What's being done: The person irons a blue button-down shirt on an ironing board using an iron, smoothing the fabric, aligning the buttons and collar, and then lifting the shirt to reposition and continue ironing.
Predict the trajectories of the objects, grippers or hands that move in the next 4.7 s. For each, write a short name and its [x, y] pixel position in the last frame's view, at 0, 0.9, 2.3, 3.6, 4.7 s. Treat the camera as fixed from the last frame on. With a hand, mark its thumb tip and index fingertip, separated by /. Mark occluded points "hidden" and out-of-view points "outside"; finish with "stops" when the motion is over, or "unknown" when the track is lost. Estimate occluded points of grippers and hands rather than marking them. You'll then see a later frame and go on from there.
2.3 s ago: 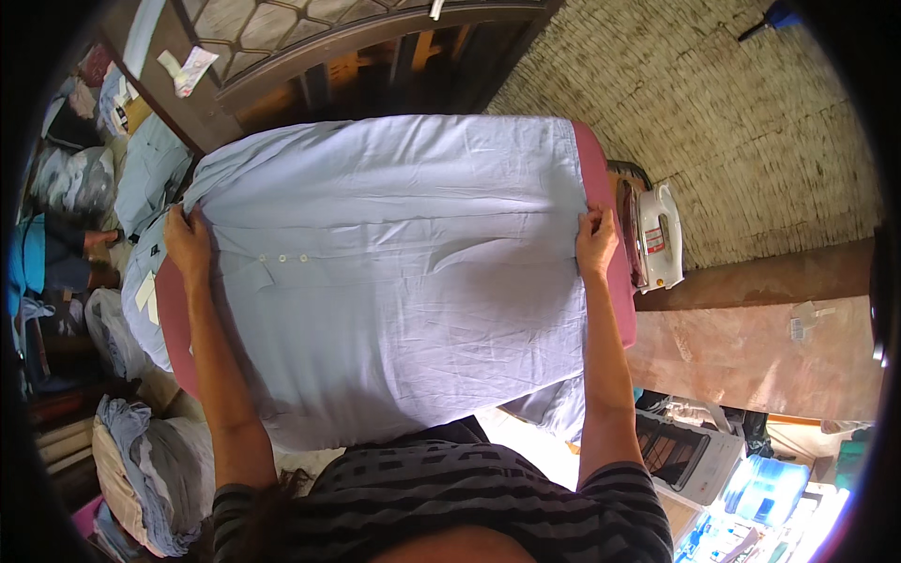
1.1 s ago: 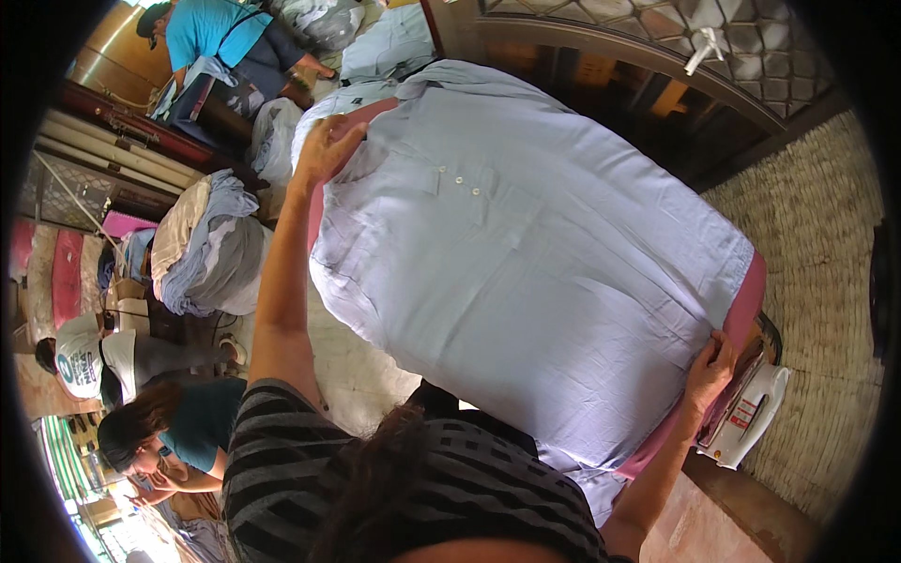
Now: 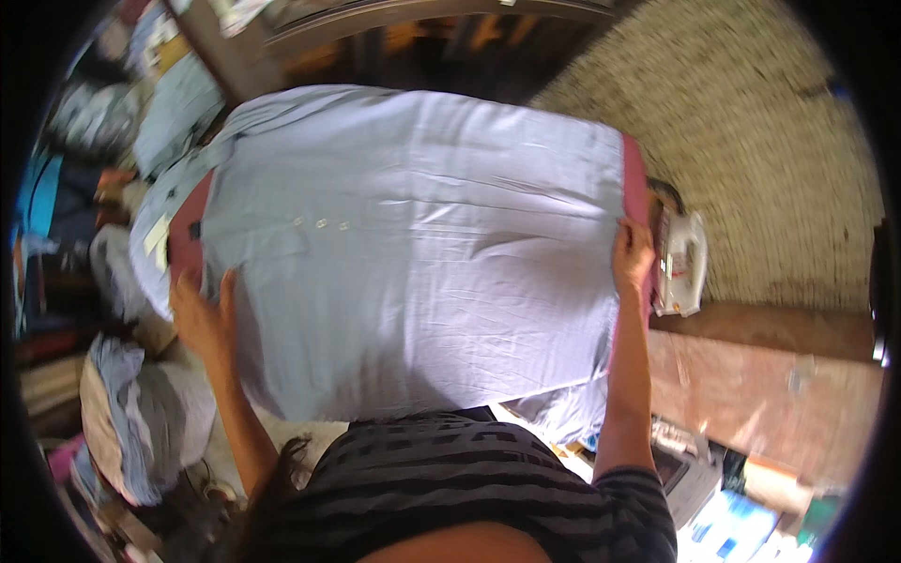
light blue button-down shirt: [420, 242] [454, 239] [445, 240] [435, 236] [428, 244]
white clothes iron: [679, 263] [679, 263] [650, 300] [612, 283] [600, 227]
left hand: [230, 265]/[198, 261] [590, 260]/[602, 225] [576, 252]/[588, 217] [529, 210]/[525, 209] [509, 259]/[510, 257]
right hand: [626, 231]/[625, 223] [608, 308]/[608, 300] [668, 280]/[674, 279] [625, 279]/[638, 264] [621, 231]/[623, 207]

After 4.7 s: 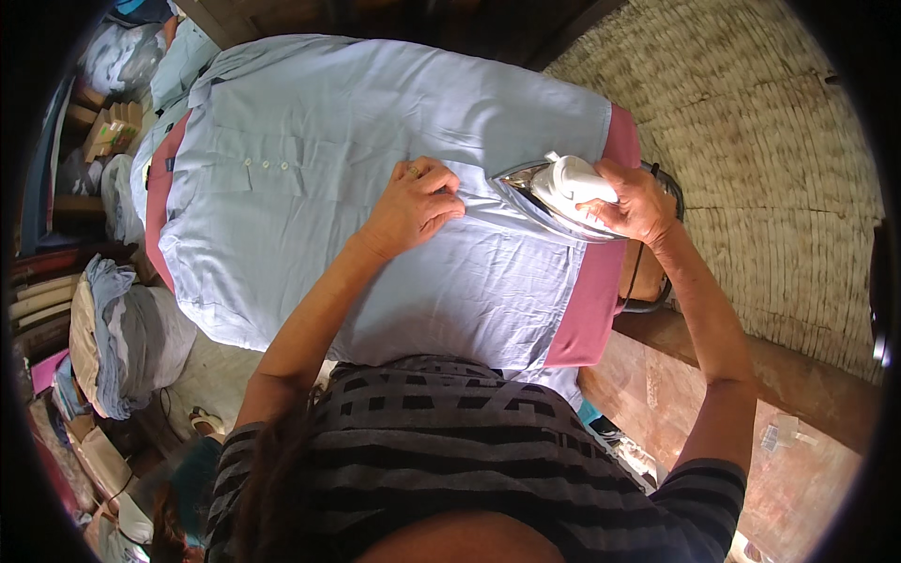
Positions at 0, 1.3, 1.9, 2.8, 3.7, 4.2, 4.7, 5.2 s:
light blue button-down shirt: [373, 190] [349, 189] [360, 193] [321, 208] [326, 206] [330, 199] [346, 189] [359, 200]
white clothes iron: [566, 197] [555, 203] [550, 199] [350, 150] [338, 129] [308, 123] [485, 157] [411, 135]
left hand: [454, 215]/[454, 213] [293, 148]/[285, 131] [198, 132]/[197, 147] [206, 131]/[204, 137] [206, 129]/[202, 138] [207, 131]/[202, 139] [208, 128]/[203, 139] [198, 131]/[196, 143]
right hand: [588, 204]/[593, 177] [577, 211]/[583, 183] [570, 206]/[583, 179] [340, 152]/[372, 120] [309, 129]/[334, 98] [289, 127]/[318, 95] [501, 162]/[503, 131] [404, 141]/[429, 110]

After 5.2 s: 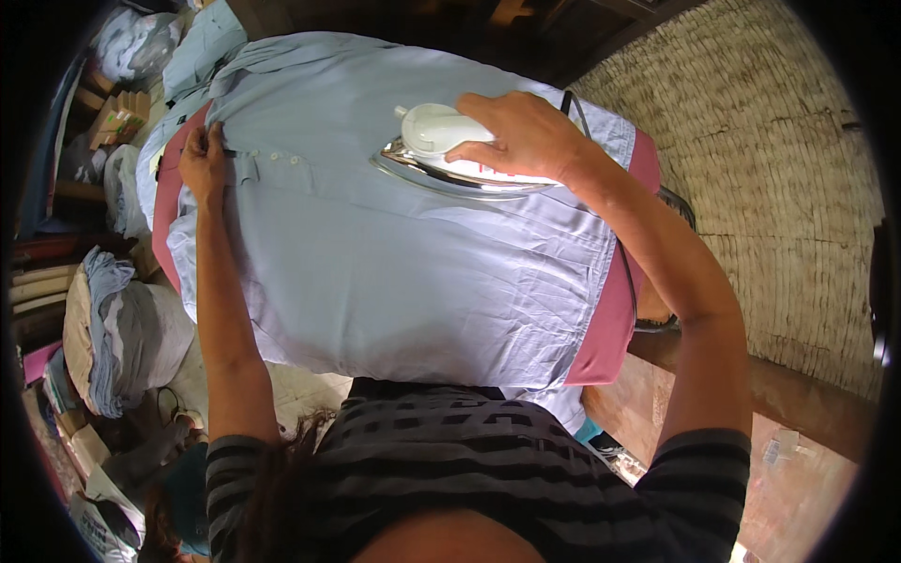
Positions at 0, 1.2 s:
white clothes iron: [453, 151] [590, 225]
right hand: [451, 157]/[475, 127] [592, 216]/[609, 193]

